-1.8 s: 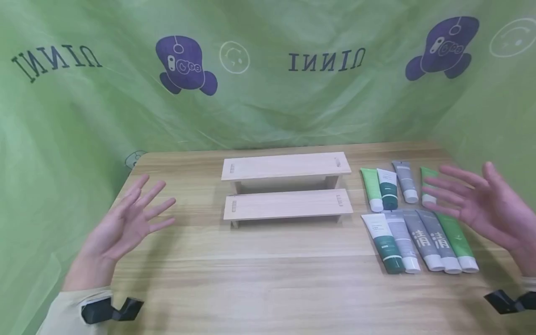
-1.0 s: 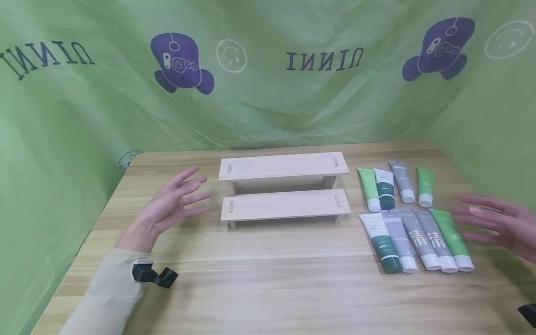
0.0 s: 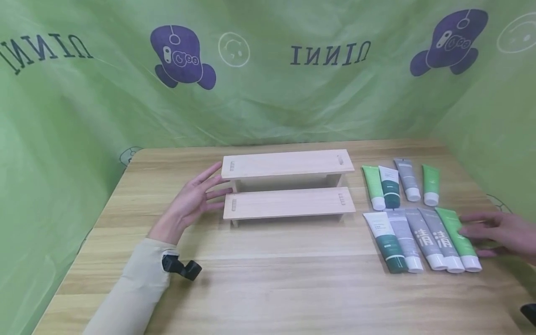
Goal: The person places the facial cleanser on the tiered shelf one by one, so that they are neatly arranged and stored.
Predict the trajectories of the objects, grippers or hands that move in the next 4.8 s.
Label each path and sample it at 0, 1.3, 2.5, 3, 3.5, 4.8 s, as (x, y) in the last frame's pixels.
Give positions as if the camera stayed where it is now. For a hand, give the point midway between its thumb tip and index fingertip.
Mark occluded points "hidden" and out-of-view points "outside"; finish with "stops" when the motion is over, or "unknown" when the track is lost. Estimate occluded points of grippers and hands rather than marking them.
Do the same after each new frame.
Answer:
large green cleanser tube: (459, 239) (459, 237) (406, 202) (364, 186) (329, 175) (262, 150)

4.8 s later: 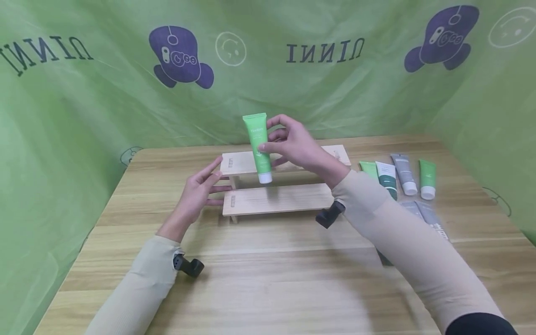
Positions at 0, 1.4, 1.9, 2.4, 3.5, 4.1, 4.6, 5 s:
large green cleanser tube: (260, 147) (234, 132) stops
right hand: (261, 137) (234, 126) (233, 129) (232, 131) (272, 148) (330, 172) (376, 195) (411, 205)

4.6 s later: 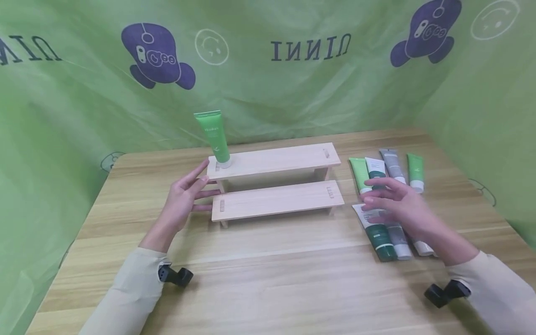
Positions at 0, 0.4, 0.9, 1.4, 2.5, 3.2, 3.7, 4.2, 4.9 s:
gray cleanser tube with white character: (426, 231) (426, 231) (426, 231) (426, 231) (418, 223) (413, 220) (415, 221) (417, 219) (413, 201)
right hand: (366, 194) (401, 202) (435, 206) (444, 207) (428, 213) (424, 213) (425, 212) (431, 211) (425, 193)

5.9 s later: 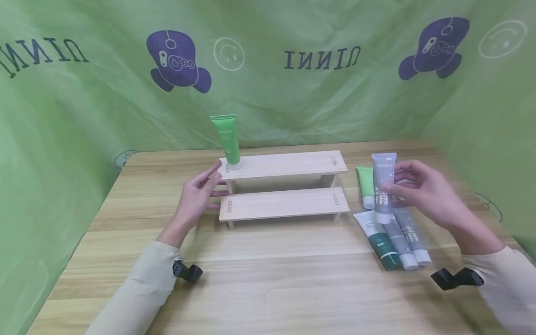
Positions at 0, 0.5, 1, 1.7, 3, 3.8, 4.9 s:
gray cleanser tube with white character: (384, 186) (361, 176) (333, 166) (296, 149) (257, 137) (253, 138) (252, 137)
right hand: (390, 179) (364, 170) (336, 159) (299, 143) (258, 133) (255, 133) (258, 139)

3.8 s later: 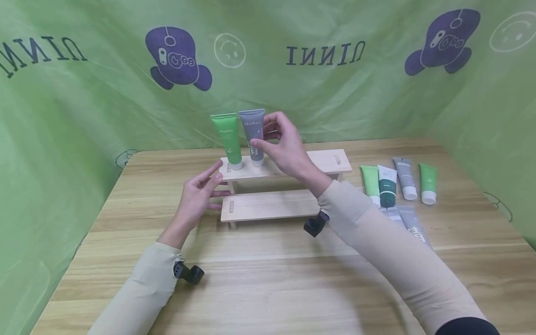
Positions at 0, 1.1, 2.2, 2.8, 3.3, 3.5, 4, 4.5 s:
right hand: (256, 132) (260, 138) (309, 159) (350, 187) (388, 200) (402, 206) (429, 219) (431, 224)

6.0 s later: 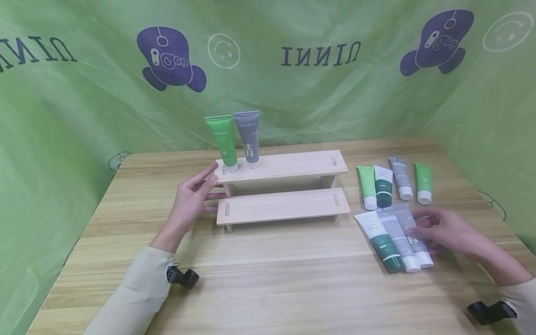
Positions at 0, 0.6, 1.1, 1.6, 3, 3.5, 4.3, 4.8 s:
gray cleanser tube with white character: (414, 236) (414, 237) (416, 237) (418, 233) (356, 187) (327, 165) (291, 137) (281, 135)
right hand: (412, 225) (413, 227) (419, 225) (421, 221) (356, 170) (329, 153) (295, 130) (284, 130)

